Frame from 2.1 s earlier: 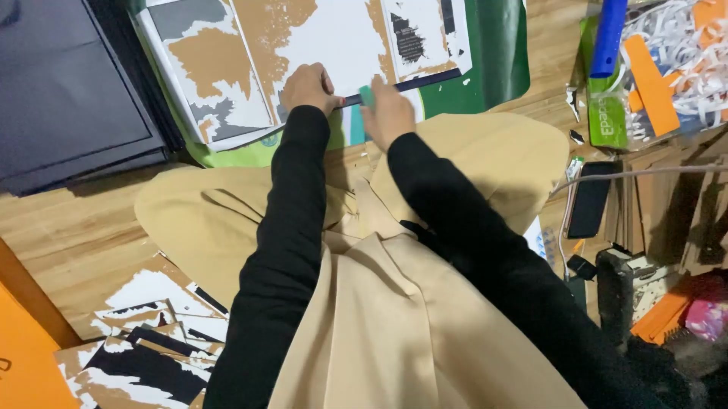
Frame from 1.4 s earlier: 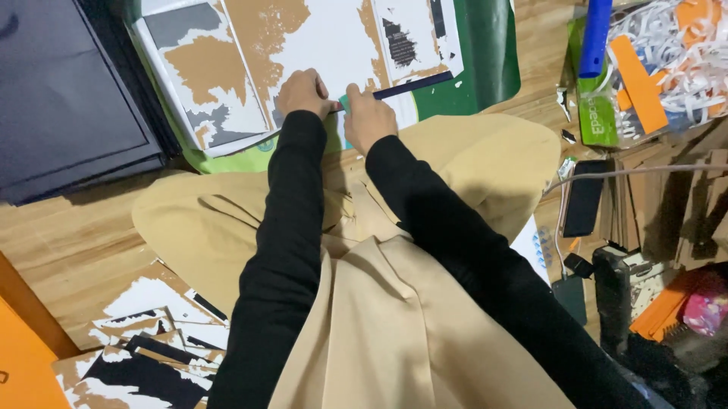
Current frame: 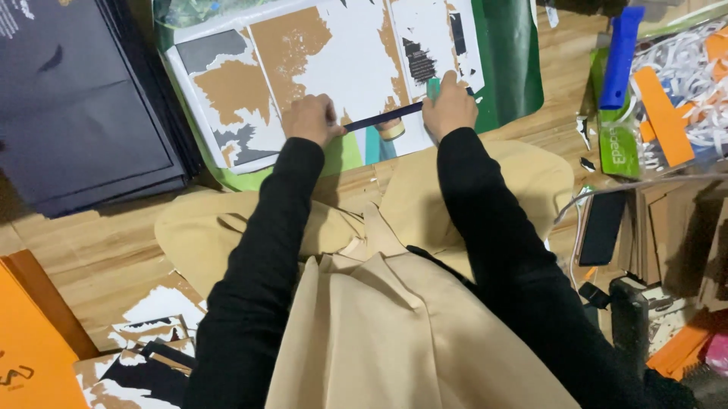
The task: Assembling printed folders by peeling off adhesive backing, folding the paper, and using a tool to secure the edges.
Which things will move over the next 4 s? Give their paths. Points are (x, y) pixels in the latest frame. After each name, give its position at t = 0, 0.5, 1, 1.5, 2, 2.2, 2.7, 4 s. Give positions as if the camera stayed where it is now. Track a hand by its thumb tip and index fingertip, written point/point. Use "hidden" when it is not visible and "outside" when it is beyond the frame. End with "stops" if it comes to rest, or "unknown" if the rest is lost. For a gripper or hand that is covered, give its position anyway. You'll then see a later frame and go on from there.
flat teal creasing tool: (435, 91) (436, 86) (430, 93) (325, 125) (321, 126) (316, 127) (280, 139) hidden
left hand: (340, 131)/(328, 124) (271, 162)/(268, 131) (264, 148)/(262, 141) (269, 145)/(267, 141) (258, 145)/(261, 134) (257, 148)/(259, 134) (254, 139)/(259, 132) (250, 97)/(261, 116)
right hand: (432, 101)/(448, 84) (431, 96)/(448, 82) (424, 101)/(441, 98) (328, 133)/(334, 123) (337, 126)/(327, 115) (326, 129)/(321, 117) (292, 138)/(285, 127) (257, 153)/(249, 146)

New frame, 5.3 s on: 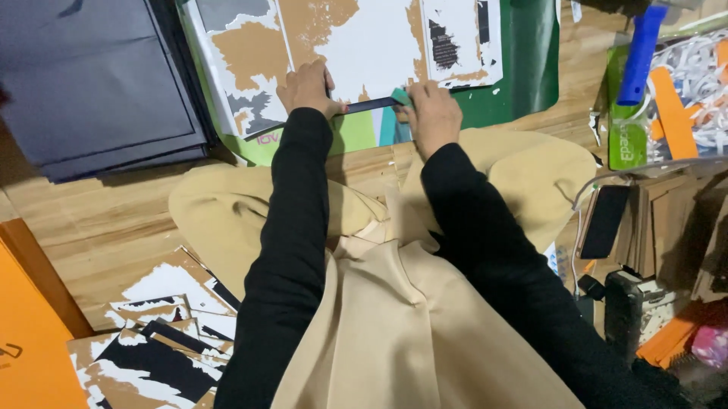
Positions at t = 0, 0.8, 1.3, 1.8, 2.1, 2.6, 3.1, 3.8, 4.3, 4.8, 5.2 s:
flat teal creasing tool: (402, 98) (497, 69) (500, 73) (513, 71) (520, 70) (530, 69) (462, 75) (488, 73) (487, 73) (449, 78) (382, 103)
left hand: (343, 109)/(326, 91) (354, 103)/(352, 70) (427, 93)/(417, 94) (421, 91)/(418, 88) (416, 88)/(409, 69) (418, 86)/(415, 75) (415, 84)/(415, 78) (419, 91)/(416, 82) (372, 104)/(362, 100) stops
right hand: (408, 107)/(413, 93) (498, 81)/(511, 71) (485, 93)/(490, 69) (481, 73)/(491, 72) (477, 80)/(497, 72) (524, 82)/(545, 67) (460, 88)/(474, 71) (485, 85)/(499, 69) (483, 85)/(498, 73) (449, 90)/(460, 74) (393, 114)/(401, 97)

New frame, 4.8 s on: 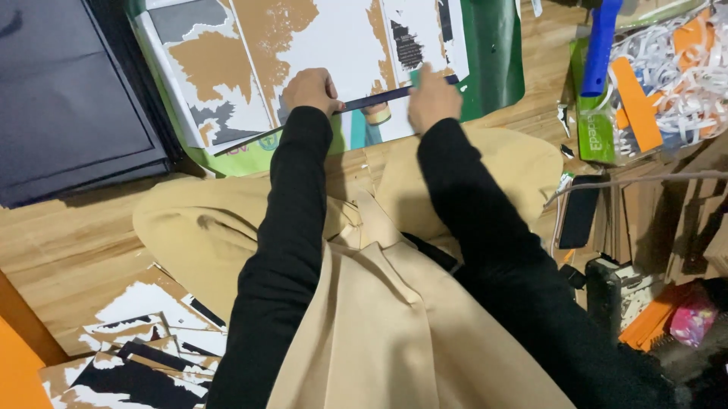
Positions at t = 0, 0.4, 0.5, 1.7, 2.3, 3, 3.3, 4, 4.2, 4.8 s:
flat teal creasing tool: (416, 80) (351, 108) (353, 109) (357, 98) (303, 122) (325, 117) (431, 83) (381, 100) (333, 121) (386, 101)
left hand: (337, 106)/(330, 102) (339, 108)/(331, 103) (340, 107)/(332, 103) (287, 118)/(277, 115) (288, 121)/(278, 116) (284, 121)/(278, 116) (290, 121)/(284, 117) (291, 121)/(285, 118) (288, 122)/(284, 118) (277, 129)/(272, 119)
right hand: (417, 91)/(427, 75) (363, 118)/(370, 100) (357, 120)/(364, 105) (356, 107)/(368, 101) (302, 133)/(317, 128) (324, 126)/(340, 121) (424, 92)/(440, 91) (376, 113)/(387, 110) (340, 133)/(344, 122) (378, 108)/(397, 106)

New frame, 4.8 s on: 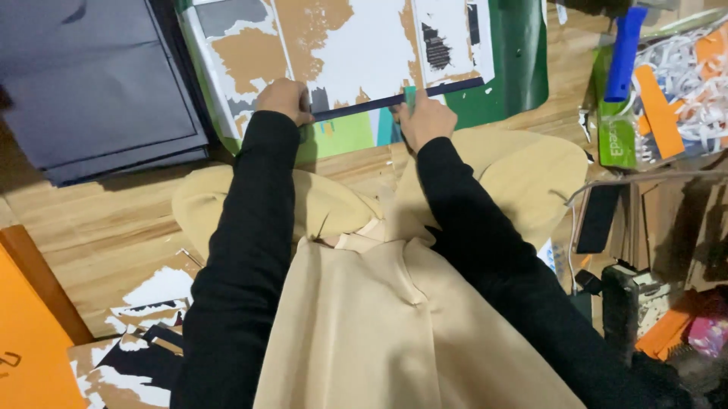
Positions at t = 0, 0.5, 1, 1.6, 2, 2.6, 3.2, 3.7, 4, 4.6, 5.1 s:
flat teal creasing tool: (411, 98) (343, 111) (391, 97) (413, 96) (368, 105) (276, 130) (242, 146) (331, 115) (452, 87) (508, 85) (512, 88)
left hand: (303, 121)/(299, 111) (274, 116)/(269, 109) (272, 115)/(270, 110) (272, 114)/(271, 110) (275, 113)/(275, 109) (295, 90)/(284, 81) (314, 80)/(278, 81) (304, 117)/(283, 82) (300, 116)/(283, 86) (294, 116)/(283, 86) (238, 120)/(249, 117)
right hand: (403, 104)/(421, 104) (335, 118)/(353, 107) (383, 102)/(399, 107) (403, 103)/(421, 105) (360, 114)/(376, 111) (297, 106)/(299, 94) (267, 140)/(279, 132) (329, 124)/(346, 119) (449, 98)/(463, 93) (505, 75)/(526, 86) (458, 83)/(449, 59)

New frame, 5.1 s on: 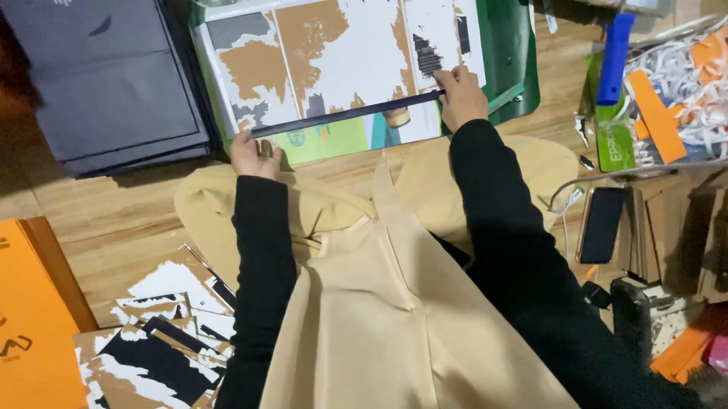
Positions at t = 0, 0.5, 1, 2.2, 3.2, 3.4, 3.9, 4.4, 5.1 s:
white and brown folder board with navy edges: (341, 55) (339, 57) (338, 54) (337, 58) outside outside (374, 49) (364, 53) (361, 49)
left hand: (243, 133)/(253, 131) (250, 134)/(257, 130) (291, 114)/(285, 114) (284, 117)/(295, 120) unknown
right hand: (447, 97)/(437, 75) (447, 96)/(438, 85) (445, 101)/(437, 85) (385, 134)/(364, 112) (440, 90)/(473, 43) (412, 84)/(418, 77) (396, 107)/(392, 106) (416, 117)/(423, 106) (435, 90)/(449, 84)

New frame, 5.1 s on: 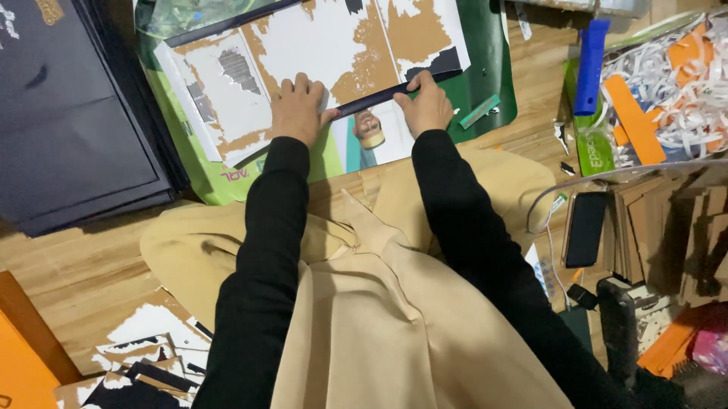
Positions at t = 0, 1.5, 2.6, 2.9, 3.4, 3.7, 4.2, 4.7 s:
flat teal creasing tool: (480, 111) (451, 64) (427, 71) (464, 56) (408, 73) (455, 60) (435, 63) (331, 118)
left hand: (334, 110)/(313, 91) (381, 90)/(373, 82) (383, 89)/(374, 81) (384, 89)/(374, 81) (380, 87)/(373, 79) (382, 88)/(374, 80) (343, 117)/(329, 104) (321, 124)/(309, 114)
right hand: (400, 99)/(414, 92) (455, 86)/(453, 56) (434, 94)/(432, 70) (458, 79)/(461, 55) (424, 96)/(418, 72) (449, 80)/(451, 57) (436, 87)/(437, 61) (342, 130)/(334, 114)

